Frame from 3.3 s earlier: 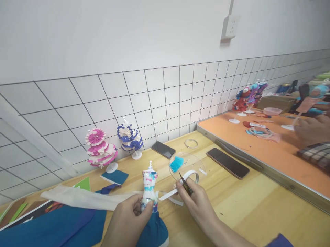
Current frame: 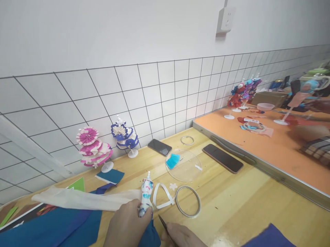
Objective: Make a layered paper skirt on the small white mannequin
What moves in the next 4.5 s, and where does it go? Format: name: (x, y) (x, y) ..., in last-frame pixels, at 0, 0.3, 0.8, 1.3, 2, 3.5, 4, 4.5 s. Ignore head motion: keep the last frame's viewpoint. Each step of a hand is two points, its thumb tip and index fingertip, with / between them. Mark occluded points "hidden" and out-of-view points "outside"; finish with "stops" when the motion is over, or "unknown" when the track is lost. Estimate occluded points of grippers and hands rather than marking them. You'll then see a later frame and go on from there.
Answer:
small white mannequin with teal skirt: (145, 209) (145, 209) (145, 209) (144, 210) (129, 208) (159, 219) (144, 216) (124, 206)
yellow and black thread snips: hidden (161, 224) (159, 220) (159, 222) (159, 228) (168, 245) hidden hidden
left hand: (145, 206)/(142, 218) (146, 207)/(143, 219) (145, 207)/(143, 219) (145, 208)/(141, 220) (133, 202)/(129, 214) unknown

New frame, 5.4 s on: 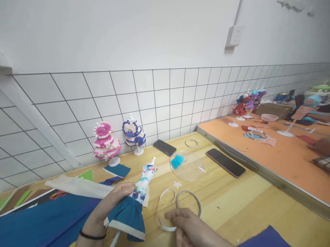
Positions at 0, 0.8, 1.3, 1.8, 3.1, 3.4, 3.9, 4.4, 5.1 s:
small white mannequin with teal skirt: hidden (158, 199) (159, 200) hidden (165, 198) (170, 202) (136, 184) (132, 183) (147, 189)
yellow and black thread snips: hidden hidden hidden hidden hidden (161, 183) (180, 185) hidden hidden
roll of white double-sided tape: (189, 204) (189, 204) (189, 204) (190, 208) (232, 189) stops
right hand: (172, 219)/(166, 222) (164, 231)/(163, 226) (174, 229)/(169, 226) (191, 224)/(188, 223) (173, 200)/(174, 207) (175, 209)/(168, 211) (184, 189)/(187, 201) unknown

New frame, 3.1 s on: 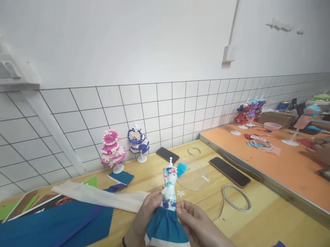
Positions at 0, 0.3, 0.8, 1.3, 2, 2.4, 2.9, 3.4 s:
small white mannequin with teal skirt: (169, 204) (174, 208) (141, 189) (138, 187) (152, 194) (154, 195) (156, 197) (157, 197)
yellow and black thread snips: hidden (165, 188) (183, 193) hidden hidden hidden hidden hidden
left hand: (164, 195)/(168, 201) (169, 198)/(175, 200) (136, 184)/(147, 183) (131, 183)/(141, 176) (151, 189)/(157, 174) (152, 189)/(158, 176) (155, 190)/(162, 178) (155, 197)/(164, 183)
right hand: (177, 206)/(177, 214) (179, 215)/(172, 218) (188, 197)/(191, 210) unknown

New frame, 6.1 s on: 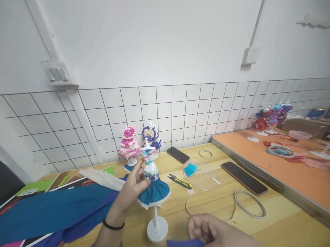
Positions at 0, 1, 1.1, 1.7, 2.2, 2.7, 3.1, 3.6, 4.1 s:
small white mannequin with teal skirt: (152, 178) (167, 184) (167, 184) (169, 185) (168, 184) (166, 181) (167, 181) (171, 183) (173, 184)
purple paper strip with white edge: hidden (194, 193) (191, 194) (192, 196) (190, 198) (181, 194) (183, 196) (185, 197) (186, 196)
left hand: (153, 177)/(146, 158) (171, 185)/(163, 163) (171, 185)/(163, 163) (173, 188)/(164, 162) (170, 185)/(159, 158) (168, 183)/(155, 157) (168, 182)/(153, 156) (171, 186)/(158, 158) (172, 187)/(161, 158)

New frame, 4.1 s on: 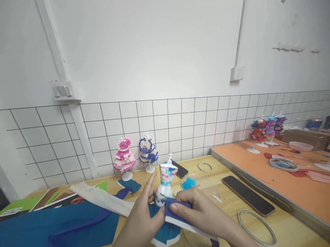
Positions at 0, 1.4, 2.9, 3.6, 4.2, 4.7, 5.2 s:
purple paper strip with white edge: (178, 214) (181, 214) (174, 214) (174, 212) (174, 209) stops
left hand: (164, 203)/(153, 171) (165, 206)/(158, 173) (161, 201)/(160, 177) (162, 204)/(160, 177) (164, 205)/(162, 177) (163, 204)/(162, 178) (168, 201)/(165, 180)
right hand: (171, 207)/(186, 218) (171, 202)/(190, 213) (173, 205)/(170, 212) (173, 205)/(168, 210) (171, 203)/(170, 206) (170, 201)/(171, 205) (169, 199)/(170, 203)

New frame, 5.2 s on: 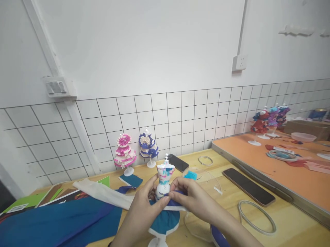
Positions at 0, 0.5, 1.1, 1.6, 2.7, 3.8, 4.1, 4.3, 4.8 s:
purple paper strip with white edge: (175, 202) (175, 202) (174, 203) (174, 204) (175, 200) (175, 207) (175, 207) (176, 208) (178, 210)
left hand: (168, 195)/(165, 175) (165, 195)/(162, 171) (162, 196)/(159, 171) (161, 198)/(160, 172) (164, 195)/(158, 173) (166, 197)/(162, 174) (166, 198)/(162, 173) (167, 199)/(163, 174) (170, 202)/(167, 176)
right hand: (169, 193)/(170, 196) (173, 199)/(170, 197) (174, 209)/(172, 201) (173, 212)/(169, 213) (171, 203)/(171, 203) (172, 202)/(170, 203) (173, 202)/(173, 201) (173, 201)/(174, 199) (174, 202)/(172, 202)

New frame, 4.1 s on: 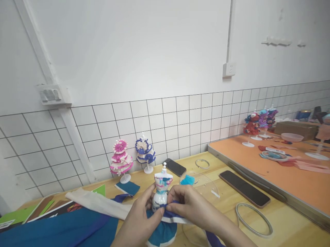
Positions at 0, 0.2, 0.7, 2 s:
small white mannequin with teal skirt: (160, 202) (161, 203) (161, 204) (144, 220)
purple paper strip with white edge: (172, 215) (173, 215) (175, 217) (148, 222)
left hand: (163, 205)/(159, 179) (164, 206)/(160, 181) (167, 210)/(164, 182) (153, 213)/(152, 204)
right hand: (169, 209)/(169, 208) (169, 209)/(171, 206) (170, 210)/(169, 209) (157, 230)/(154, 234)

